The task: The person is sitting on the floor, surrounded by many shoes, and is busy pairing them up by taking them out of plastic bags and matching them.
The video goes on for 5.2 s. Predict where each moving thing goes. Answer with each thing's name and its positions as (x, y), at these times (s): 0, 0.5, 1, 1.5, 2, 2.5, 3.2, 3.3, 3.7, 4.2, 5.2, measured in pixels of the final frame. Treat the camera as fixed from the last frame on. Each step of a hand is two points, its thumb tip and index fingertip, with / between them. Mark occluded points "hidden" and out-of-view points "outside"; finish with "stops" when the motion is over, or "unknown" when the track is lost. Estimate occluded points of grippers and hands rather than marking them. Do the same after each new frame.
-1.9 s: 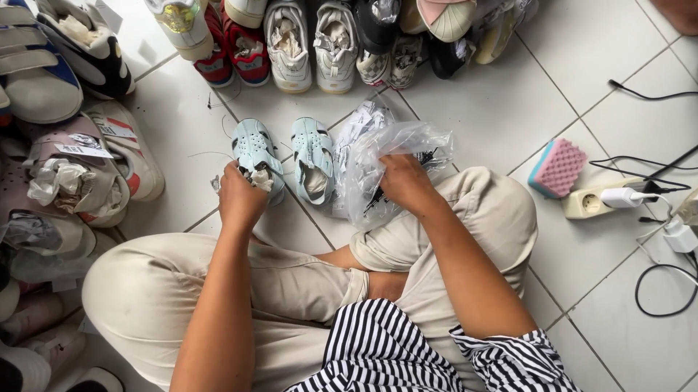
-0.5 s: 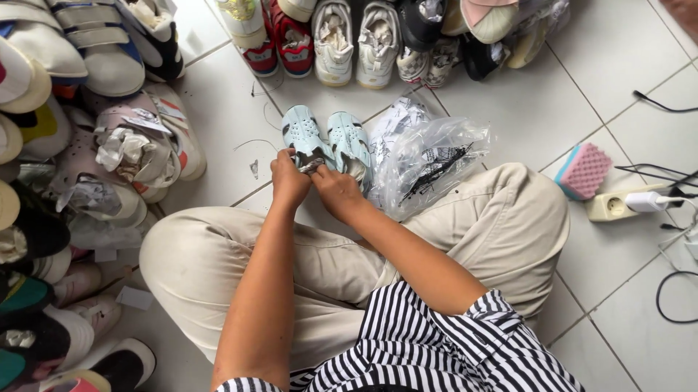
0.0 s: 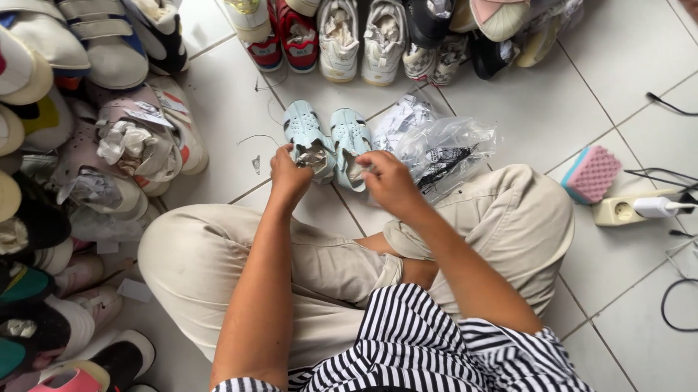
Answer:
light blue sandal with crumpled paper stuffing: (309, 140) (283, 132) stops
light blue sandal: (351, 147) (346, 139) (319, 140) stops
clear plastic bag of black tag fasteners: (444, 159) (426, 165) (436, 166) (422, 166) (412, 167) (415, 167) (411, 179) stops
small white printed tag: hidden hidden hidden hidden hidden hidden (400, 161) (399, 164) (392, 164) (380, 162) (400, 166)
thin black tag fastener: hidden hidden hidden hidden hidden hidden hidden hidden (381, 146) (384, 151) (391, 160)
left hand: (306, 176)/(290, 149) (354, 180)/(365, 168) (404, 188)/(392, 148) (373, 171)/(379, 168) (364, 177)/(366, 156) (368, 186)/(380, 154) (384, 170)/(383, 160) (385, 167)/(385, 164) (381, 169)/(381, 165) (367, 162)/(366, 161) (383, 173)/(380, 167)
right hand: (363, 176)/(357, 164) (403, 188)/(407, 157) (390, 191)/(397, 179) (407, 175)/(411, 169) (415, 169)/(404, 160) (380, 172)/(389, 158) (408, 168)/(407, 168) (408, 169)/(408, 169) (399, 174)/(401, 177) (417, 167)/(409, 154) (421, 166)/(413, 160)

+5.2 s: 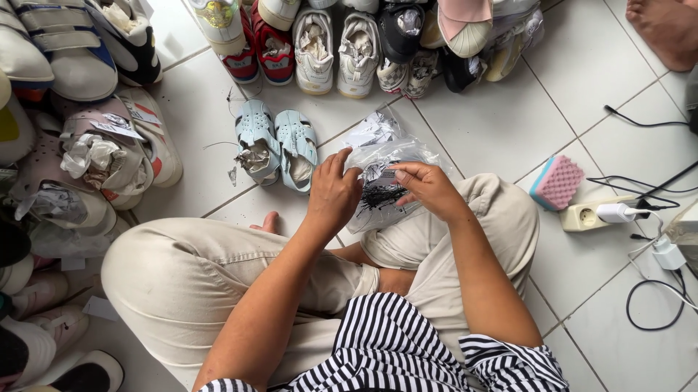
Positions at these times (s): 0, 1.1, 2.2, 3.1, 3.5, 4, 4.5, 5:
clear plastic bag of black tag fasteners: (389, 185) (389, 185) (389, 185) (413, 157) (417, 150) stops
small white printed tag: (376, 172) (393, 179) (385, 176) (341, 174) (323, 173) (343, 173) (330, 175) (316, 172)
thin black tag fastener: (368, 167) (357, 159) (366, 169) (252, 138) hidden hidden hidden hidden
left hand: (360, 179)/(357, 173) (332, 161)/(332, 160) (353, 176)/(360, 160) (251, 145)/(254, 144) (321, 182)/(321, 180) (298, 143)/(301, 141) (324, 176)/(318, 181) (304, 161)/(307, 161)
right hand: (396, 172)/(389, 166) (402, 172)/(396, 160) (386, 193)/(381, 163) (363, 204)/(364, 188) (329, 173)/(326, 162) (339, 125)/(337, 130) (336, 134)/(330, 138) (310, 166)/(310, 160)

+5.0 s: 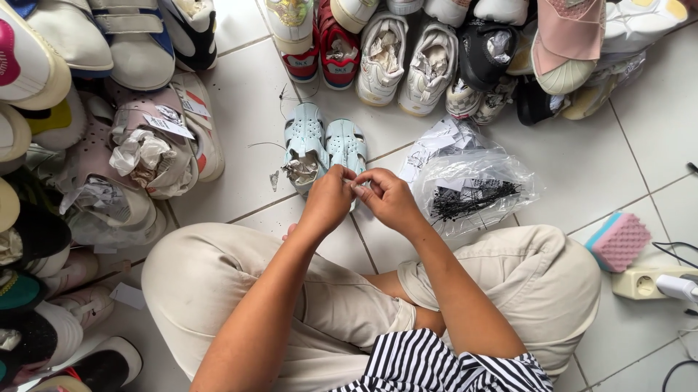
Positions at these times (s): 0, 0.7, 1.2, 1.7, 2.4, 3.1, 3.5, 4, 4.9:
light blue sandal: (347, 155) (346, 160) (357, 180) (361, 184) stops
small white printed tag: (360, 196) hidden hidden hidden (375, 178) (372, 186) stops
left hand: (350, 183)/(352, 182) (335, 176)/(340, 162) (354, 178)/(356, 173) (358, 187)/(363, 178) (361, 169)/(363, 167) (361, 175)/(359, 154) stops
right hand: (356, 189)/(356, 182) (370, 174)/(370, 177) (376, 177)/(377, 177) (369, 178)/(371, 178) (383, 166)/(375, 151) (379, 166)/(374, 164) (376, 168)/(372, 166) (378, 168)/(376, 169) (372, 171)/(370, 178)

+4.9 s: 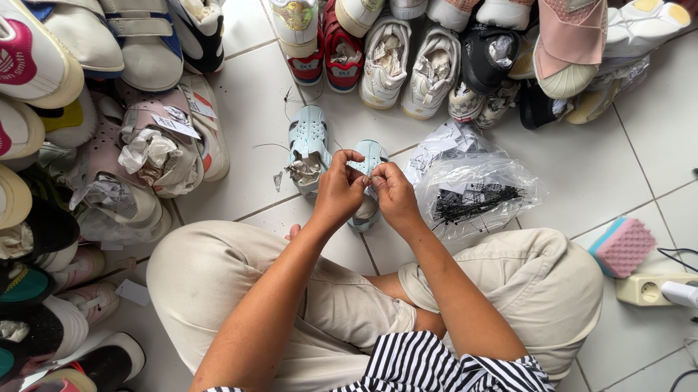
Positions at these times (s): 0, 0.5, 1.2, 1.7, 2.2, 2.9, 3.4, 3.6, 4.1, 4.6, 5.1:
small white printed tag: (372, 192) (373, 191) (374, 191) (373, 194) (376, 188) (380, 180) (396, 157) (367, 166) stops
left hand: (363, 179)/(361, 160) (366, 175)/(364, 161) (367, 173)/(366, 179) (368, 178)/(368, 187) (365, 172)/(369, 181) (353, 173)/(354, 179) (356, 182)/(352, 185) (356, 184)/(352, 185) (295, 164)/(286, 151) (311, 174)/(300, 168) (316, 174)/(313, 174)
right hand: (375, 174)/(373, 181) (376, 172)/(373, 176) (380, 170)/(378, 170) (377, 171)/(374, 179) (378, 170)/(373, 174) (390, 170)/(392, 156) (414, 162)/(413, 148) (405, 163)/(411, 147) (373, 209)/(395, 185) (373, 214)/(393, 193) (366, 200)/(368, 185)

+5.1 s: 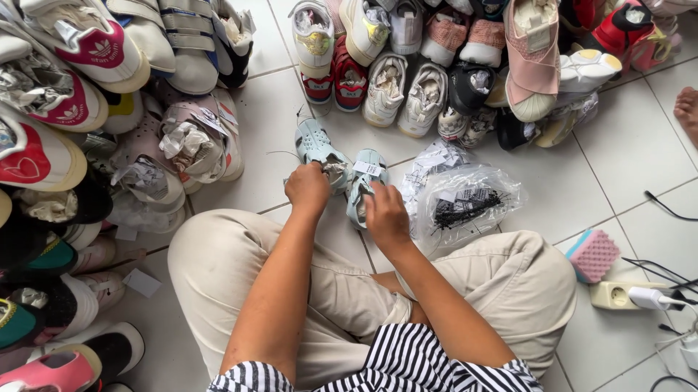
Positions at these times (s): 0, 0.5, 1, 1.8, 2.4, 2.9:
small white printed tag: (368, 169) (381, 174) stops
left hand: (323, 176)/(320, 176) (326, 176)/(307, 142) (322, 167)/(323, 150) (326, 169)/(327, 151) (325, 177)/(306, 167) (328, 180)/(317, 175)
right hand: (368, 196)/(370, 183) (329, 170)/(332, 163) (335, 162)/(336, 150) (340, 174)/(341, 162) (369, 209)/(387, 189) (365, 214)/(386, 187)

